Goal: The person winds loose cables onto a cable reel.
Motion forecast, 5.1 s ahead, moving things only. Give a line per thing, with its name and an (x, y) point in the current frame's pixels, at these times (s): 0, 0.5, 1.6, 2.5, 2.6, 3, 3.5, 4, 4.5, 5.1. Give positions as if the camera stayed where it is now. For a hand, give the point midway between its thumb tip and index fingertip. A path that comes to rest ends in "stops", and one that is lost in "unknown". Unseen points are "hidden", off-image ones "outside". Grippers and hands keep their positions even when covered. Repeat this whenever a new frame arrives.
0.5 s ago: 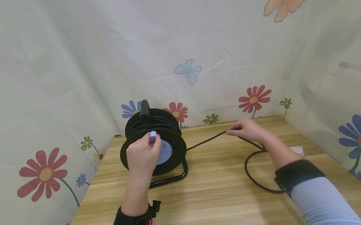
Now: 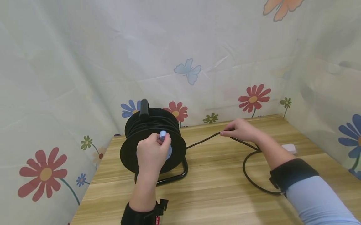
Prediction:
black cable with white plug: (252, 146) (248, 148) (234, 154) (228, 156) (227, 156) (228, 157) (231, 156) (232, 154) (236, 147) (242, 147)
left hand: (168, 138) (174, 142) (185, 151) (184, 159) (184, 159) (184, 160) (184, 159) (184, 160) (184, 160) (184, 164)
right hand: (223, 134) (217, 137) (202, 142) (191, 149) (191, 149) (193, 151) (204, 147) (218, 140) (231, 133) (244, 132)

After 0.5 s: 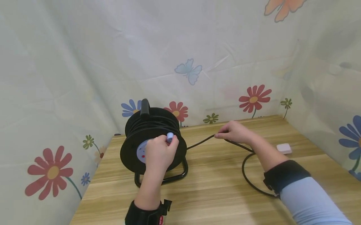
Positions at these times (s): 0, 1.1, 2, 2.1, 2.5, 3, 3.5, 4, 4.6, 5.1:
black cable with white plug: (248, 149) (234, 154) (228, 157) (228, 157) (228, 157) (231, 156) (232, 154) (236, 147) (242, 148) (249, 151)
left hand: (174, 142) (185, 151) (184, 159) (184, 159) (184, 160) (184, 159) (185, 160) (185, 160) (185, 164) (184, 164)
right hand: (218, 137) (202, 142) (191, 149) (191, 149) (193, 151) (204, 147) (219, 140) (231, 133) (245, 133) (248, 128)

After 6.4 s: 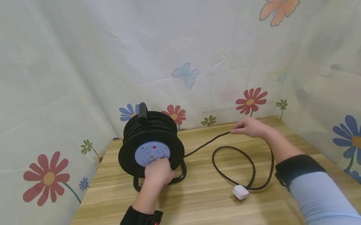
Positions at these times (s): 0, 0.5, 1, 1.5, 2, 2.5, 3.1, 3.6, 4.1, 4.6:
black cable with white plug: (241, 154) (233, 156) (224, 162) (220, 166) (219, 168) (216, 172) (212, 175) (212, 177) (215, 171) (220, 166)
left hand: (174, 171) (166, 176) (157, 178) (148, 177) (140, 177) (134, 172) (129, 167) stops
right hand: (233, 132) (223, 134) (215, 135) (207, 138) (201, 141) (193, 142) (187, 146) (186, 147) (194, 145) (209, 138)

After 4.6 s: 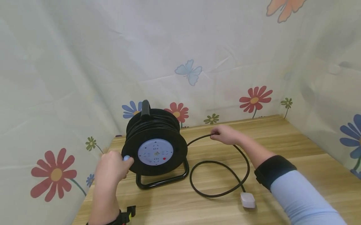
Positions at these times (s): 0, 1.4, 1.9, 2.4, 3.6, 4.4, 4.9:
black cable with white plug: (223, 165) (253, 138) (253, 138) (254, 139) (246, 147) (235, 149) (227, 151)
left hand: (132, 163) (132, 163) (131, 163) (131, 163) (139, 148) (147, 145) (155, 138)
right hand: (212, 137) (259, 116) (263, 116) (265, 118) (248, 125) (238, 124) (229, 126)

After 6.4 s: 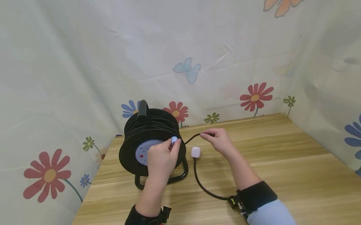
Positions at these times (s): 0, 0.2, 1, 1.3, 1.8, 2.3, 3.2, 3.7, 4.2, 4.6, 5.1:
black cable with white plug: (209, 161) (207, 163) (199, 168) (200, 168) (213, 161) (222, 153) (250, 133) (248, 132) (245, 133) (241, 134) (238, 137)
left hand: (180, 145) (181, 147) (185, 151) (185, 151) (184, 152) (184, 152) (185, 154) (185, 154) (184, 156) (184, 159) (182, 162)
right hand: (203, 134) (201, 135) (191, 140) (197, 139) (208, 135) (220, 132) (262, 116) (260, 115) (255, 117) (250, 118) (244, 121)

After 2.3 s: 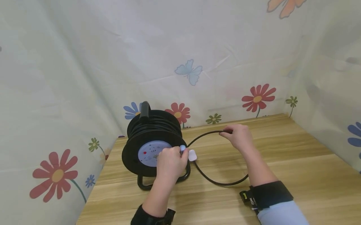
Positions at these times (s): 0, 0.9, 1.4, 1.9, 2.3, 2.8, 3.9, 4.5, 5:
black cable with white plug: (225, 154) (252, 134) (251, 133) (247, 134) (244, 135) (240, 138) (230, 144) (222, 148) (213, 153)
left hand: (187, 153) (188, 156) (188, 155) (187, 158) (186, 161) (184, 163) (177, 172) (169, 176) (159, 177)
right hand: (223, 133) (264, 117) (263, 116) (258, 118) (253, 119) (247, 122) (232, 128) (221, 131) (210, 134)

